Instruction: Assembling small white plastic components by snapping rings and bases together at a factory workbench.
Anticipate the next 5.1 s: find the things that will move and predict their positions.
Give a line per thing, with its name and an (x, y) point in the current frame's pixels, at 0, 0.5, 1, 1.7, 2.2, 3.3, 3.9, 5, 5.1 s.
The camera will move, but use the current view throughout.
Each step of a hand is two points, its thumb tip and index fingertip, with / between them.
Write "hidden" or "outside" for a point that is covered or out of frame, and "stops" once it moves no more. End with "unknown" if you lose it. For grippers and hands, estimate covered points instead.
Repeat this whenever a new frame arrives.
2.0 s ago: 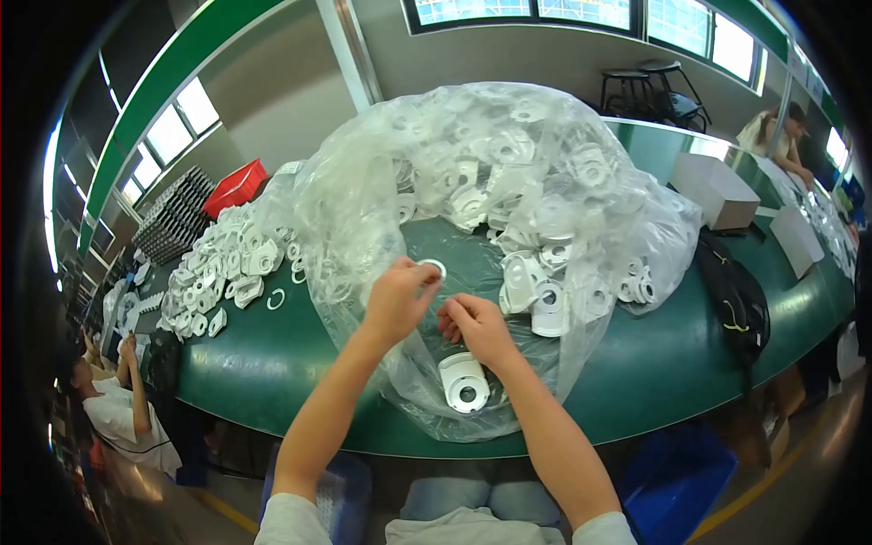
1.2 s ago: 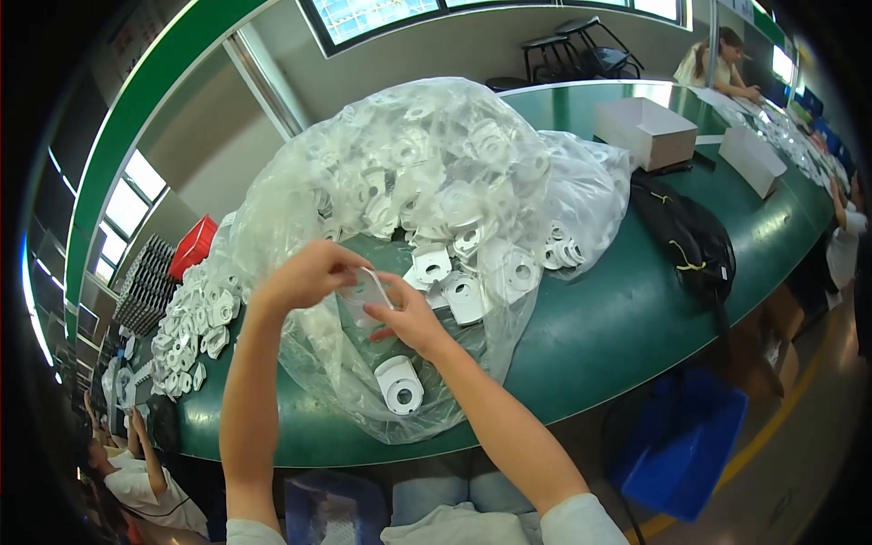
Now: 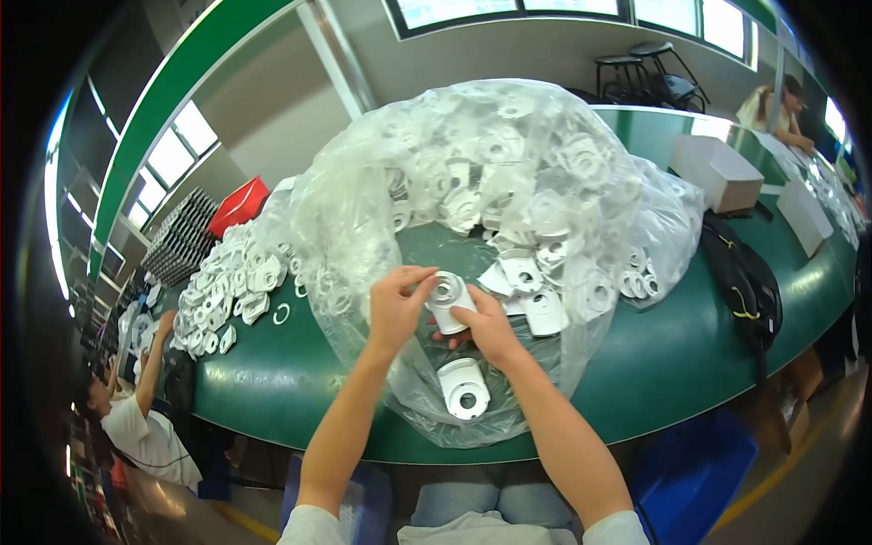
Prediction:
white plastic base: (451, 302) (461, 310) (475, 303) (464, 314) (456, 322) (464, 309) (468, 310) (466, 318) (466, 318)
white split ring: hidden hidden (440, 294) (444, 308) (448, 309) (458, 294) (463, 295) (460, 305) (459, 307)
small white round insert: (443, 287) (456, 295) (471, 290) (458, 302) (448, 310) (459, 295) (463, 296) (462, 307) (461, 308)
left hand: (433, 279)/(433, 268) (433, 289)/(434, 286) (436, 298)/(431, 283) (438, 296)/(439, 284) (445, 300)/(444, 290) (440, 292)/(449, 292) (446, 296)/(453, 294) (457, 309)/(457, 295) (458, 311)/(459, 295)
right hand: (452, 310)/(442, 289) (459, 300)/(452, 301) (475, 294)/(467, 296) unknown

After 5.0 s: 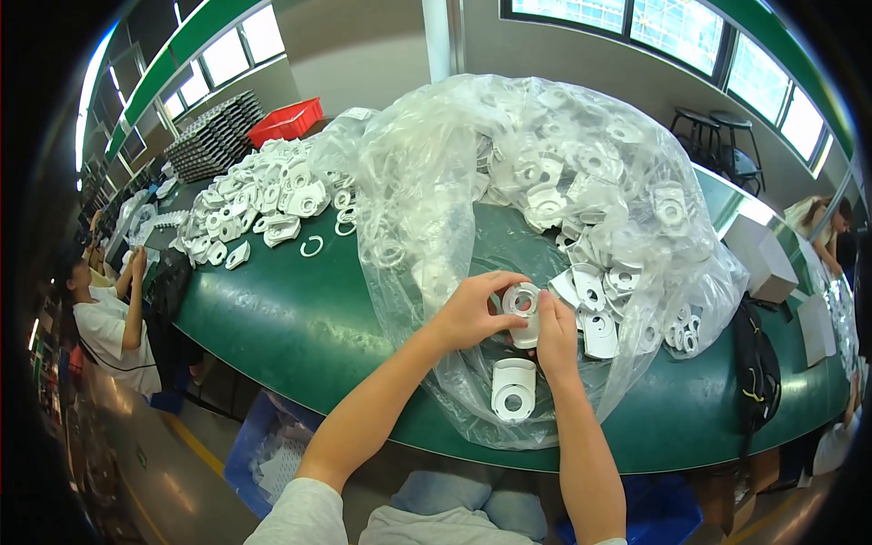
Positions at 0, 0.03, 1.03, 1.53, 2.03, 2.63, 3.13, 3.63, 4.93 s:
white plastic base: (523, 315) (523, 315) (278, 296) hidden hidden hidden hidden hidden hidden
white plastic base: (514, 390) (514, 390) (514, 390) (514, 390) (514, 390) (509, 390) (512, 380) (503, 351) (521, 323)
white split ring: (522, 300) (521, 301) (269, 294) hidden hidden hidden hidden hidden hidden
small white round insert: (523, 302) (522, 302) (269, 294) hidden hidden hidden hidden hidden hidden
small white round insert: hidden hidden hidden hidden hidden hidden hidden (684, 319) (520, 309)
left hand: (520, 303)/(523, 289) (520, 305)/(524, 289) (269, 288)/(271, 286) (352, 257)/(349, 244) (359, 258)/(357, 250) (334, 232)/(331, 229) (468, 284)/(481, 276) (661, 338)/(670, 336) (394, 234)/(391, 226)
right hand: (538, 293)/(518, 311) (542, 292)/(519, 307) (520, 303)/(508, 305) (530, 297)/(513, 311) (503, 309)/(496, 312) (497, 374)/(492, 354) (504, 349)/(508, 338) (488, 347)/(492, 339) (517, 317)/(516, 304)

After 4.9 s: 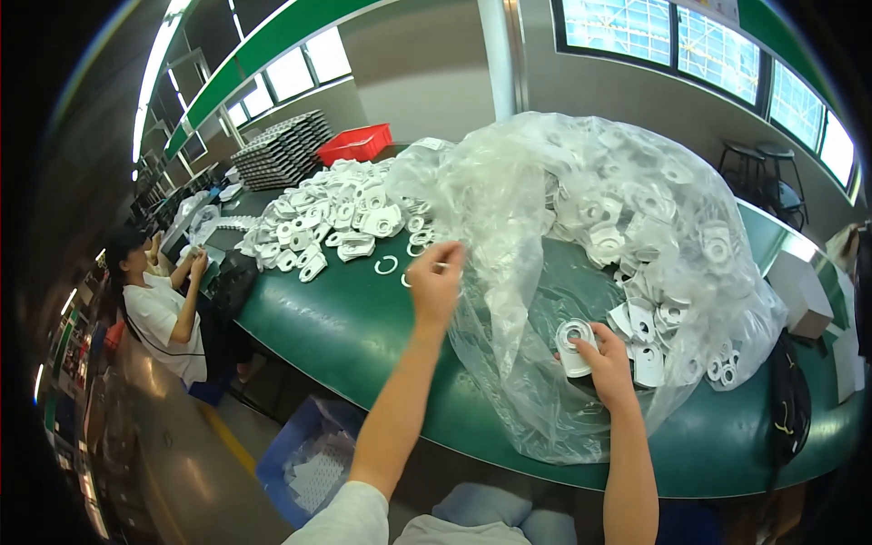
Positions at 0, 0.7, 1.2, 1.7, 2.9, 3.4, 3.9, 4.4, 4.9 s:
white split ring: hidden (428, 289) (422, 297) (417, 305) stops
left hand: (464, 260)/(461, 252) (420, 282)/(415, 281) (418, 285)/(422, 281) (420, 279)/(422, 275) (570, 325)/(565, 324) (568, 330)/(560, 331) (563, 321)/(559, 315) (565, 324)/(569, 309) (563, 314)/(566, 308)

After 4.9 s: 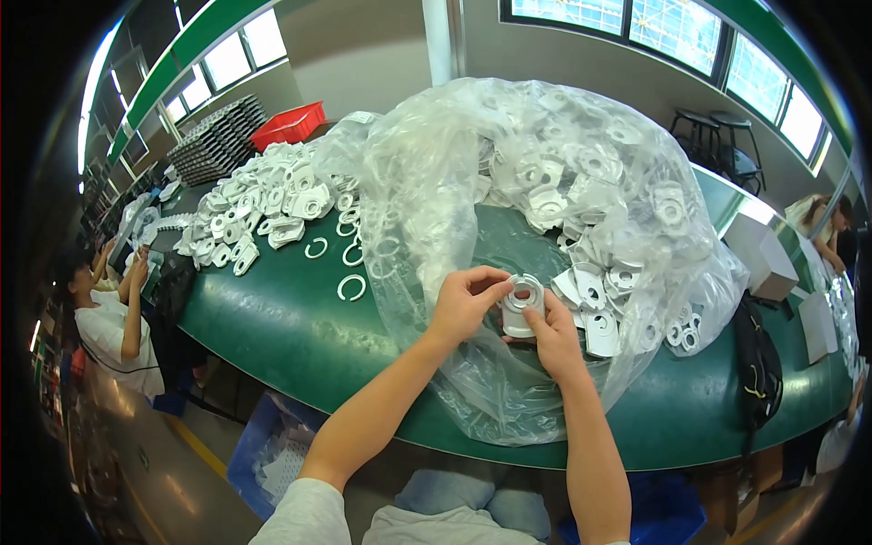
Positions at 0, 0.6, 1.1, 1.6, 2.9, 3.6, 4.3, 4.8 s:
white plastic base: (522, 307) (534, 308) (519, 311) (527, 311) (520, 333) (523, 302) (523, 308) (523, 319)
white split ring: (522, 292) (534, 294) (517, 296) (526, 295) (517, 317) (525, 296) (527, 307) (520, 308)
small white round insert: (522, 293) (534, 296) (517, 298) (526, 296) (517, 321) hidden hidden (520, 309)
left hand: (509, 286)/(513, 280) (515, 294)/(521, 282) (504, 283)/(509, 282) (510, 284)/(515, 281) (515, 303)/(518, 296) (513, 296)/(519, 285) (512, 306)/(522, 291) (509, 298)/(513, 289)
right hand: (526, 307)/(518, 292) (525, 313)/(523, 294) (521, 316)/(514, 299) (529, 316)/(519, 296) (530, 305)/(521, 322) (528, 305)/(527, 303) stops

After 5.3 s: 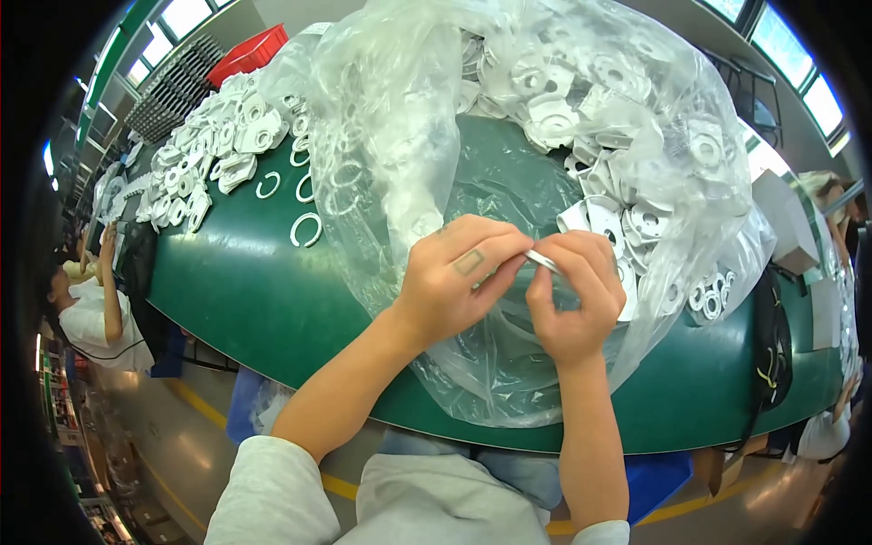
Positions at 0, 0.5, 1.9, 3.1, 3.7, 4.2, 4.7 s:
white plastic base: (540, 260) (522, 268) (530, 242) (528, 260) (531, 256) (542, 252) (470, 234)
white split ring: (541, 259) (522, 247) (534, 226) (538, 245) (538, 235) (546, 234) (475, 213)
small white round insert: (517, 250) (520, 255) (534, 228) (539, 246) (538, 237) (546, 236) (475, 213)
left hand: (512, 253)/(525, 239) (521, 250)/(523, 235) (518, 246)/(526, 220) (520, 240)/(525, 243) (512, 233)/(522, 234) (524, 248)/(530, 236) (450, 213)/(458, 220)
right hand: (546, 265)/(546, 250) (545, 255)/(532, 247) (543, 250)/(547, 220) (552, 236)/(538, 227) (563, 241)/(546, 221) (569, 240)/(548, 230) (541, 256)/(520, 255)

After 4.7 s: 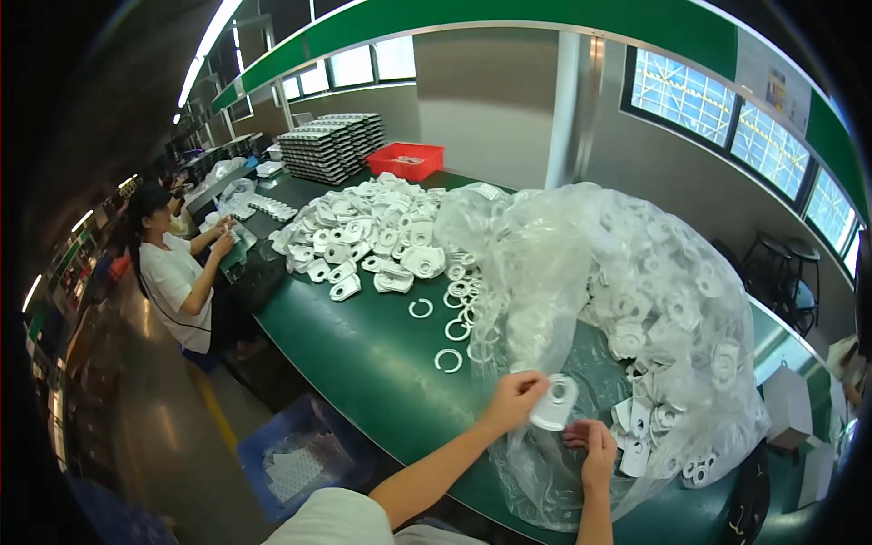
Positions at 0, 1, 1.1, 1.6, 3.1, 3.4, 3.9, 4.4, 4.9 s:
white plastic base: (553, 402) (517, 434) (431, 361) hidden hidden hidden hidden hidden hidden
white plastic base: hidden hidden hidden hidden (582, 447) (588, 451) (588, 447) (573, 473) (546, 451)
white split ring: (560, 390) (511, 421) (420, 350) hidden hidden hidden hidden hidden hidden
small white round insert: (560, 390) (511, 421) (420, 350) hidden hidden hidden hidden hidden hidden
small white round insert: hidden hidden hidden hidden hidden hidden (697, 453) (582, 457) (547, 436)
left hand: (546, 386)/(548, 391) (500, 415)/(497, 403) (420, 345)/(412, 339) (477, 318)/(479, 304) (669, 463)/(678, 458) (683, 458)/(690, 452) (681, 461)/(694, 456) (576, 447)/(586, 439) (540, 431)/(538, 424)
right hand: (591, 425)/(577, 422) (579, 466)/(580, 455) (584, 476)/(582, 468) (570, 475)/(565, 470) (578, 464)/(580, 450) (585, 467)/(587, 450) (581, 468)/(588, 451) (571, 473)/(583, 451) (548, 444)/(546, 430)

